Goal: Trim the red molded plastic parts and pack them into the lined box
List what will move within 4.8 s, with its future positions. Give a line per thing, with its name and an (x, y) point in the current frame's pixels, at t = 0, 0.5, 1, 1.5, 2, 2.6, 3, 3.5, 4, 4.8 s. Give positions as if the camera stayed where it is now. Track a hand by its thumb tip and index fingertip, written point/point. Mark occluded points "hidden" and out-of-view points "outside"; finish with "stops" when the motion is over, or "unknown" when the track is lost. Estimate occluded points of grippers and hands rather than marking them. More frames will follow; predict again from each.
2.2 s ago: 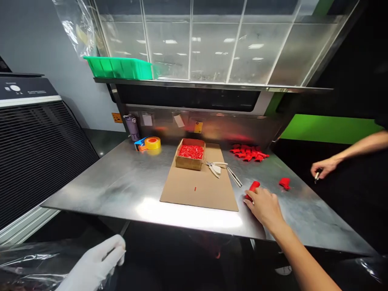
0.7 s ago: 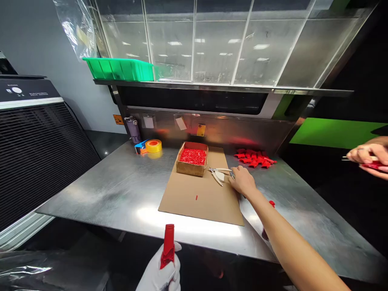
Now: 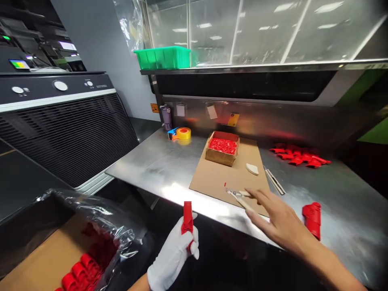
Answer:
red molded plastic part: (187, 224) (183, 235) (183, 230) stops
beige-handled cutting pliers: (241, 199) (205, 258) (193, 254) (189, 250) (188, 252) stops
left hand: (194, 233)/(197, 218) (187, 243)/(191, 227) (188, 241)/(190, 238) (186, 245)/(188, 242) (186, 242)/(187, 245) (187, 244)/(187, 246) (186, 245)/(187, 246) (185, 243)/(187, 242) stops
right hand: (247, 207)/(245, 190) (214, 264)/(205, 239) (206, 257)/(198, 237) (205, 257)/(199, 245) (206, 256)/(196, 241) (203, 256)/(195, 247) (204, 258)/(197, 251) (201, 259)/(192, 243) (201, 257)/(196, 245) (199, 260)/(196, 250)

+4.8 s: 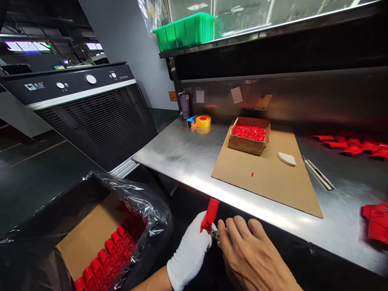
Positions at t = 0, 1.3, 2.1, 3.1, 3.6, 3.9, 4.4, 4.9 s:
red molded plastic part: (210, 216) (208, 215) (206, 213) (236, 115) (227, 181) (227, 194) (227, 200) (223, 202)
beige-handled cutting pliers: (216, 236) (215, 233) (216, 232) (249, 219) (268, 211) (255, 209) (246, 213) (238, 214)
left hand: (212, 229)/(215, 227) (211, 234)/(213, 231) (211, 230)/(212, 225) (242, 125)/(242, 118) (232, 174)/(239, 173) (232, 187)/(239, 185) (231, 197)/(237, 189) (230, 199)/(236, 197)

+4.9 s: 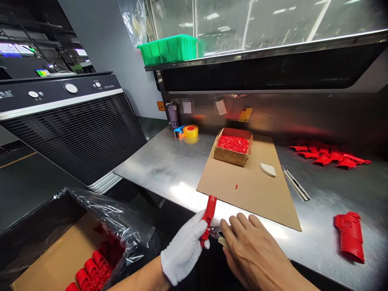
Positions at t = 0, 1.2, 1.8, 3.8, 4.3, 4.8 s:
red molded plastic part: (208, 220) (205, 222) (203, 221) (198, 174) stops
red molded plastic part: (350, 236) (350, 236) (350, 236) hidden hidden (200, 233)
right hand: (225, 242)/(226, 233) (225, 240)/(223, 242) (222, 242)/(222, 237) unknown

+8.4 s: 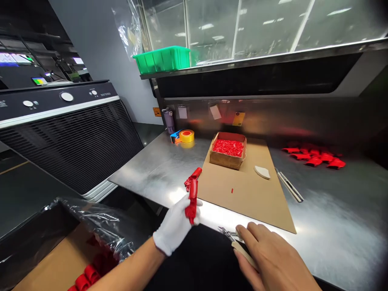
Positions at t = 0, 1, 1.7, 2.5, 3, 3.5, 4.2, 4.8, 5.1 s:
red molded plastic part: (192, 202) (205, 195) (198, 205) (195, 224) (193, 242) (194, 270) (188, 286) outside outside
beige-handled cutting pliers: (236, 242) (296, 220) stops
metal utility knife: (290, 186) (290, 186) hidden hidden (238, 217) (205, 260) (205, 279) (206, 284) (206, 286)
left hand: (195, 197)/(199, 196) (202, 186)/(210, 191) (195, 196)/(207, 203) (198, 243)/(205, 228) (196, 260)/(202, 250) (209, 289)/(213, 270) outside outside outside
right hand: (244, 246)/(241, 240) (239, 190)/(235, 193) (236, 145)/(234, 144) unknown

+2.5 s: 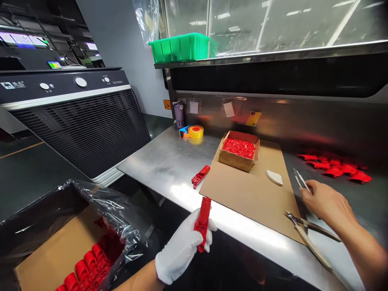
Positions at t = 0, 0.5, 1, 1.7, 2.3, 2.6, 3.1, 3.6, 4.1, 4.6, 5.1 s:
red molded plastic part: (202, 223) (199, 241) (199, 269) (191, 283) outside outside (191, 284) (188, 277) (189, 275) (193, 274) (187, 272)
metal utility knife: hidden (250, 222) (214, 260) (213, 278) (213, 284) (213, 285) (212, 288) (210, 282) (209, 281) (209, 286) (208, 272)
left hand: (205, 243)/(213, 229) (202, 259)/(208, 251) outside/(219, 272) outside outside outside outside outside/(190, 286) (198, 284)/(190, 282) (209, 290)/(201, 281) (197, 289)/(196, 288)

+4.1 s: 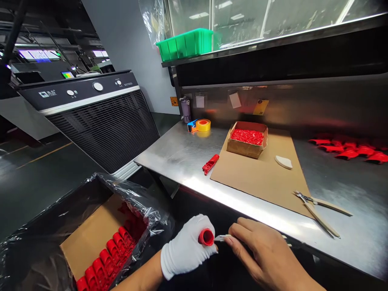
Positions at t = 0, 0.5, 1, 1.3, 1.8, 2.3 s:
red molded plastic part: (206, 238) (210, 237) (204, 235) (206, 235) (205, 233) (204, 229)
metal utility knife: (224, 238) (224, 240) (223, 231) (224, 230) (223, 231) (220, 232)
left hand: (214, 245)/(207, 242) (224, 247)/(217, 242) (214, 247)/(213, 245) (213, 246)/(213, 246) (213, 243)/(209, 241) (217, 233)/(209, 235)
right hand: (229, 237)/(238, 250) (215, 244)/(214, 238) (229, 231)/(228, 239) (228, 229)/(231, 237) (227, 229)/(231, 239) (224, 231)/(229, 241)

